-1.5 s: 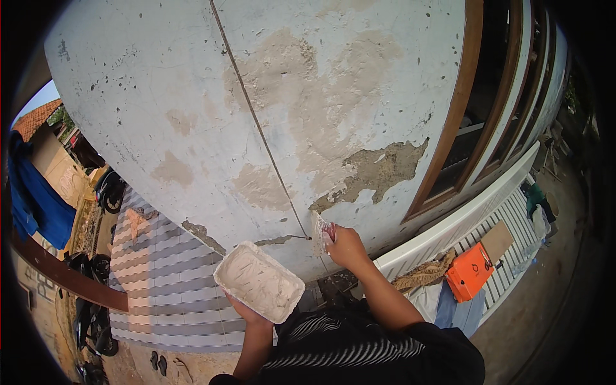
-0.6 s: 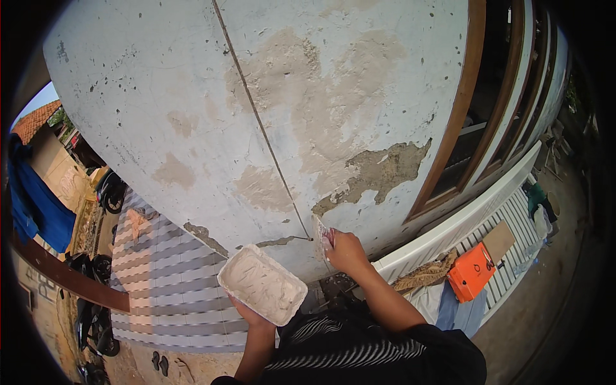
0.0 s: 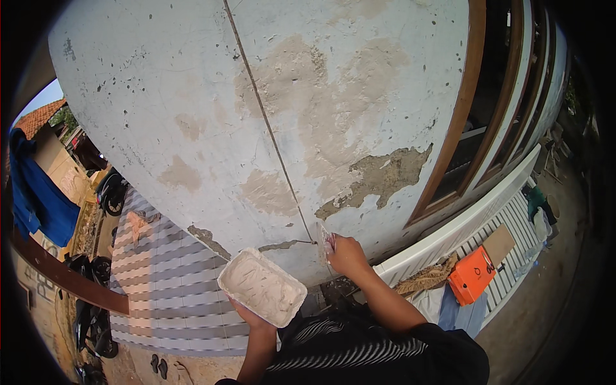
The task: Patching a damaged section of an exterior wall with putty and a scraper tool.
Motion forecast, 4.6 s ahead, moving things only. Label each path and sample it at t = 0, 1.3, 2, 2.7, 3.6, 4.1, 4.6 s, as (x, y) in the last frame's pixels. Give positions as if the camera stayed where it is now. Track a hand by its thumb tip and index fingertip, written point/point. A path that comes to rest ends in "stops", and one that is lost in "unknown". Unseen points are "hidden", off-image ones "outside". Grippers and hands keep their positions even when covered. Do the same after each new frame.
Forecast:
white rectangular tub of putty: (262, 287) (261, 290) (263, 291) (261, 292) (262, 294) (262, 295) (262, 301)
putty scraper with red handle: (326, 242) (330, 239) (339, 239) (344, 236) (379, 230) (373, 228) (361, 222)
right hand: (327, 245)/(331, 243) (332, 242)/(336, 240) (340, 243)/(344, 242) (351, 240)/(354, 244) (381, 227)/(383, 229) (379, 224)/(375, 225) (370, 222)/(364, 221)

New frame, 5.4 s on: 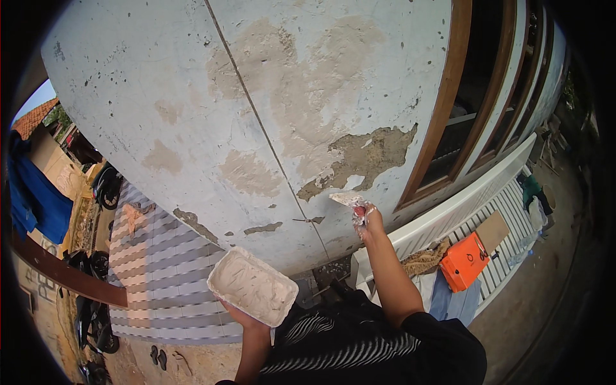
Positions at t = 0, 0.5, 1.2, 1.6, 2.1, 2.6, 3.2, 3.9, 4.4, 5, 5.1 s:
white rectangular tub of putty: (252, 287) (255, 282) (256, 279) (257, 277) (260, 276) (257, 279) (258, 279) (256, 282) stops
putty scraper with red handle: (353, 203) (350, 201) (357, 203) (364, 205) (364, 203) (374, 203) (374, 202) (375, 199) (371, 198) (369, 200) (357, 203)
right hand: (362, 201)/(357, 201) (361, 199)/(356, 200) (368, 203)/(363, 202) (372, 207)/(369, 203) (370, 207)/(367, 203) (374, 206)/(371, 201) (377, 205)/(373, 200) (379, 201)/(376, 197) (377, 200)/(374, 197) (375, 203)/(371, 201) (367, 204)/(364, 203)

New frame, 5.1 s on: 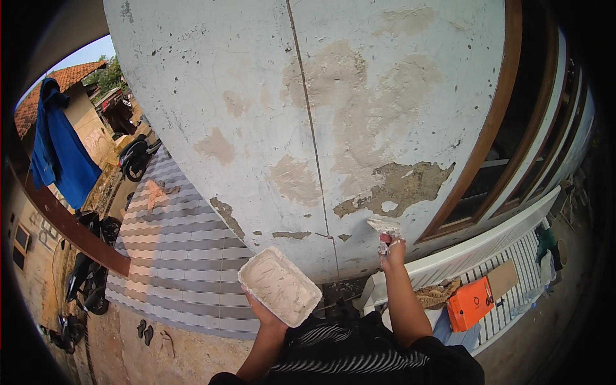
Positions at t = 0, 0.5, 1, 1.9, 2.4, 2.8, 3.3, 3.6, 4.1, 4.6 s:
putty scraper with red handle: (385, 229) (396, 230) (393, 233) (408, 236) (391, 244) (395, 237) (403, 236) (406, 234) (379, 234) (393, 235)
right hand: (395, 233)/(392, 231) (402, 233)/(399, 230) (397, 235)/(396, 233) (408, 236)/(405, 233) (396, 245)/(393, 244) (399, 239)/(399, 241) (404, 237)/(402, 235) (407, 236)/(406, 232) (386, 235)/(383, 230) (399, 238)/(398, 234)

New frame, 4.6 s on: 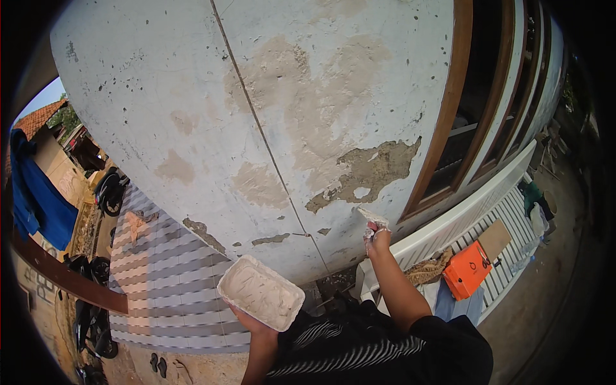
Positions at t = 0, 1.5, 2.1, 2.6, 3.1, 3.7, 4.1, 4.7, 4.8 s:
putty scraper with red handle: (372, 219) (378, 200) (382, 197) (376, 205) (368, 205) (353, 203) (349, 204) (344, 215) (343, 212)
right hand: (379, 222)/(377, 218) (390, 197)/(386, 195) (383, 198)/(382, 201) (386, 202)/(382, 202) (382, 202)/(380, 202) (369, 198)/(366, 199) (359, 198)/(355, 199) (350, 212)/(345, 213) (350, 212)/(345, 213)

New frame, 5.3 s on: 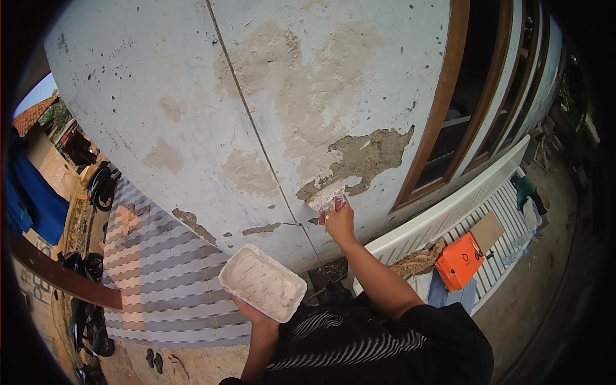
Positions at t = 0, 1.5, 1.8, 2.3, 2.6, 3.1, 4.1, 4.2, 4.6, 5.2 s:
putty scraper with red handle: (328, 200) (318, 211) (324, 206) (328, 206) (327, 203) (326, 205) (322, 200) (316, 200) (315, 204) (325, 201)
right hand: (332, 205)/(329, 206) (320, 219)/(327, 211) (324, 217)/(332, 207) (327, 218)/(335, 207) (326, 215)/(332, 208) (325, 215)/(332, 203) (319, 215)/(325, 205) (316, 214)/(322, 205) (314, 215)/(321, 207) (324, 215)/(330, 204)

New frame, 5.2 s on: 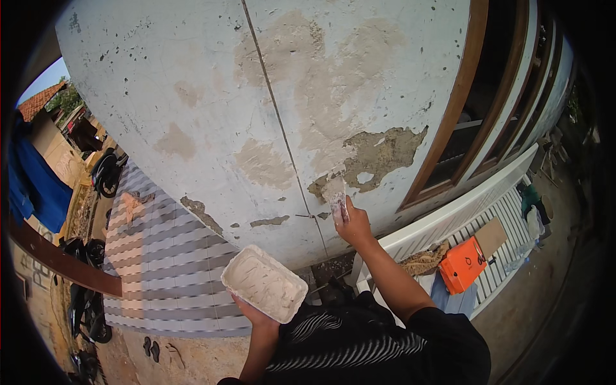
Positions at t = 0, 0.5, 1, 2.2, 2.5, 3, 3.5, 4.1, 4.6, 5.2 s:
right hand: (335, 211)/(341, 200) (333, 216)/(337, 203) (332, 212)/(337, 201) (335, 209)/(340, 199) (336, 207)/(341, 197) (331, 215)/(334, 207) (331, 213)/(336, 202) (334, 217)/(337, 203) (336, 217)/(339, 208) (333, 221)/(333, 220)

